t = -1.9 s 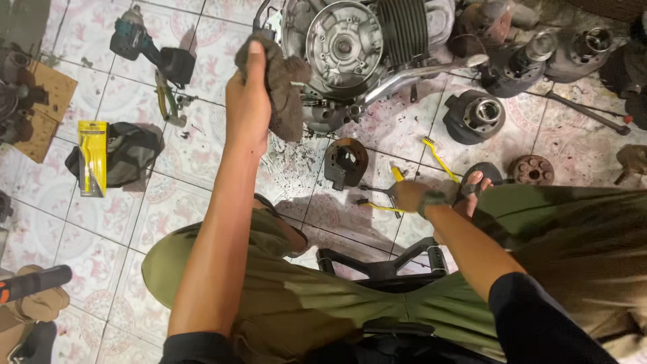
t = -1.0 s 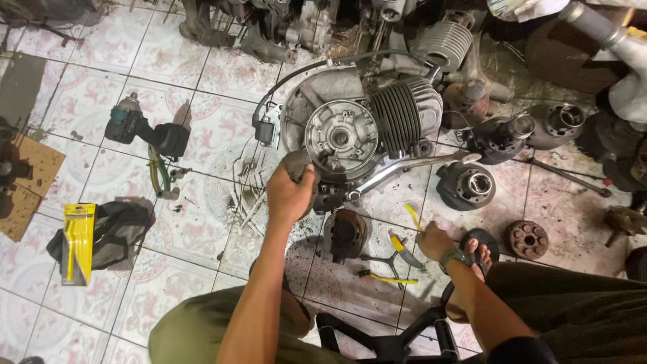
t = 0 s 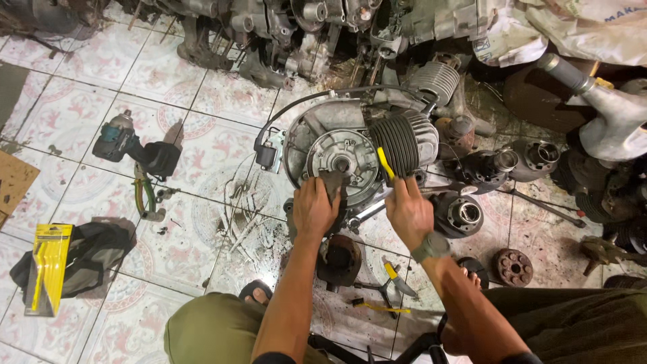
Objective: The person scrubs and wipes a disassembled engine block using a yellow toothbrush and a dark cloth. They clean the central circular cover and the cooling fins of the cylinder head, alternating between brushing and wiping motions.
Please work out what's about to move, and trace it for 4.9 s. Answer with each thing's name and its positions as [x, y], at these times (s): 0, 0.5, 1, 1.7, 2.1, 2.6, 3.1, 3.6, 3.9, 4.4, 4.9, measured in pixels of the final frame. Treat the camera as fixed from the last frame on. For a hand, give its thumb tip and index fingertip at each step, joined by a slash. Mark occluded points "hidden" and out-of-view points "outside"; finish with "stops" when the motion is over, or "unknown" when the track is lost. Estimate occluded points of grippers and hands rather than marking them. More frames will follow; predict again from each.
yellow toothbrush: [388, 168] [388, 171] [384, 165] [385, 160] [385, 163] [393, 177] [389, 155] [390, 162] [391, 162] [396, 187] [396, 179]
right hand: [392, 194]/[393, 184] [392, 196]/[391, 185] [387, 192]/[388, 184] [388, 186]/[390, 180] [390, 190]/[390, 182] [397, 203]/[397, 203] [393, 179]/[394, 176] [392, 185]/[392, 179] [397, 185]/[398, 188] [404, 213]/[401, 208] [400, 205]/[400, 198]

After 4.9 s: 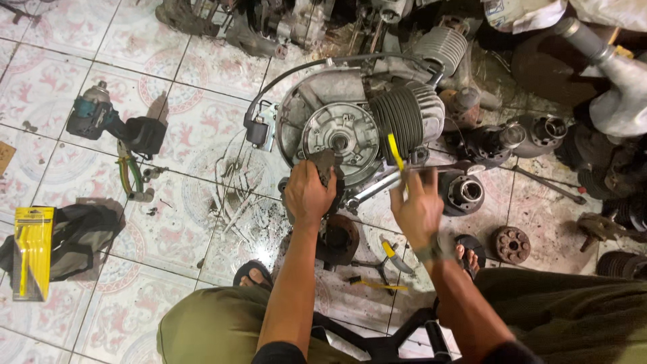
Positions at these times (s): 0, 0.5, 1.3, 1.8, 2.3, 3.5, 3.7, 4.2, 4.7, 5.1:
yellow toothbrush: [397, 157] [388, 134] [387, 132] [393, 155] [395, 165] [396, 164] [391, 132] [394, 155] [395, 158] [404, 146]
right hand: [401, 184]/[400, 176] [393, 161]/[394, 160] [394, 159]/[393, 158] [397, 182]/[396, 178] [402, 189]/[400, 187] [401, 192]/[402, 186] [398, 162]/[396, 154] [399, 182]/[397, 175] [401, 186]/[399, 175] [409, 163]/[405, 155]

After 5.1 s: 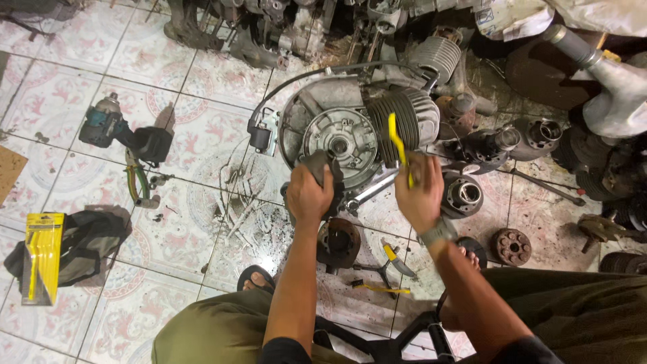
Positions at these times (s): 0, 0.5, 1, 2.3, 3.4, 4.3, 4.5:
dark cloth rag: [319, 172] [318, 172] [350, 193] [359, 194] [354, 196] [358, 179] [357, 184]
yellow toothbrush: [400, 148] [399, 246] hidden [391, 254] stops
left hand: [326, 167]/[312, 176] [316, 167]/[306, 156] [363, 195]/[350, 192] [317, 174]/[306, 163] [311, 175]/[304, 166] stops
right hand: [406, 165]/[402, 157] [401, 263]/[406, 252] [367, 208]/[370, 194] [361, 168]/[356, 161] [386, 156]/[380, 165] [357, 150]/[357, 129] [362, 150]/[363, 132]

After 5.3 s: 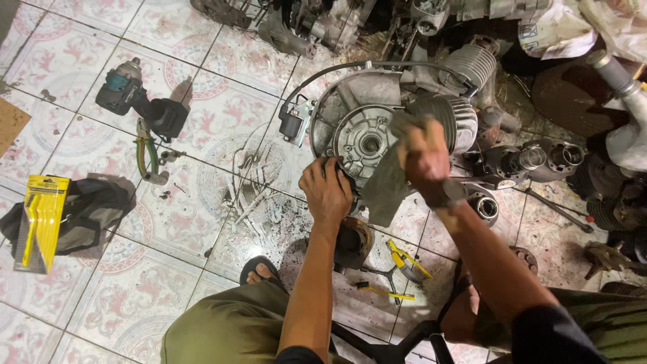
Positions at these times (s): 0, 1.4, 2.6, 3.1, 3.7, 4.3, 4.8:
dark cloth rag: [389, 177] [384, 178] [384, 179] [384, 177] [387, 180] [387, 180] [388, 163]
right hand: [405, 138]/[407, 129] [399, 148]/[402, 141] [402, 167]/[403, 156] [406, 159]/[402, 142] [418, 166]/[418, 155] [407, 163]/[418, 162] [402, 124]/[407, 131]

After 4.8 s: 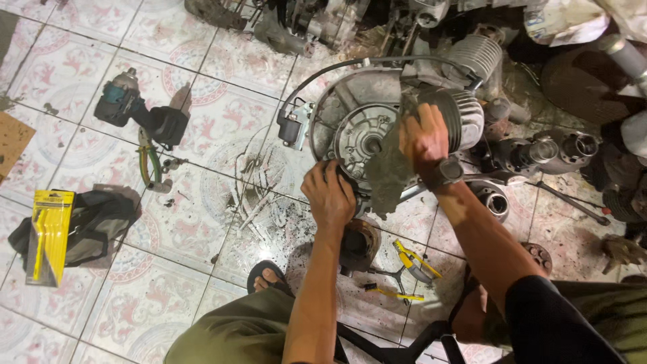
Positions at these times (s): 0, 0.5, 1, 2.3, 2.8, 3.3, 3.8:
left hand: [339, 175]/[337, 161] [350, 173]/[323, 155] [351, 154]/[298, 145] [345, 163]/[299, 145] stops
right hand: [404, 123]/[409, 131] [402, 120]/[412, 112] [399, 119]/[400, 113] [399, 132]/[399, 125] [402, 146]/[414, 140] [389, 118]/[395, 125] [396, 136]/[397, 126]

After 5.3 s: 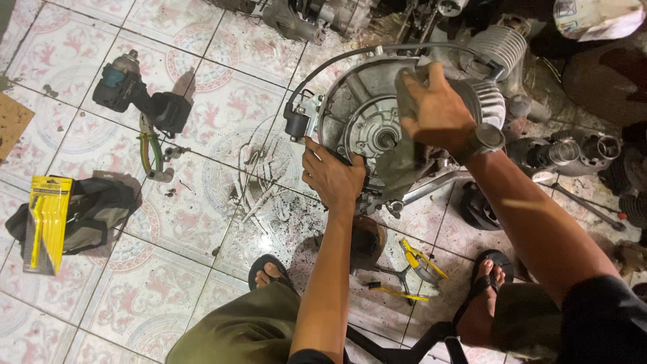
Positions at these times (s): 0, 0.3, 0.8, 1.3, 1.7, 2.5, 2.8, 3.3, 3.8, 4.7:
dark cloth rag: [403, 154] [404, 154] [407, 150] [406, 150] [406, 149] [407, 149] [404, 151] [404, 144] [469, 144] [357, 195]
left hand: [351, 155]/[305, 140] [351, 155]/[305, 139] [351, 155]/[305, 138] [351, 156]/[305, 138] [351, 154]/[305, 137] [352, 154]/[305, 137] [351, 152]/[306, 135] [352, 153]/[304, 137] [331, 148]/[303, 136] [314, 153]/[300, 135]
right hand: [406, 114]/[406, 79] [409, 107]/[405, 91] [399, 95]/[411, 94] [398, 96]/[402, 88] [397, 95]/[412, 93] [383, 87]/[398, 91] [379, 90]/[395, 95] [369, 94]/[395, 99] [475, 138]/[482, 112] [341, 150]/[339, 140]

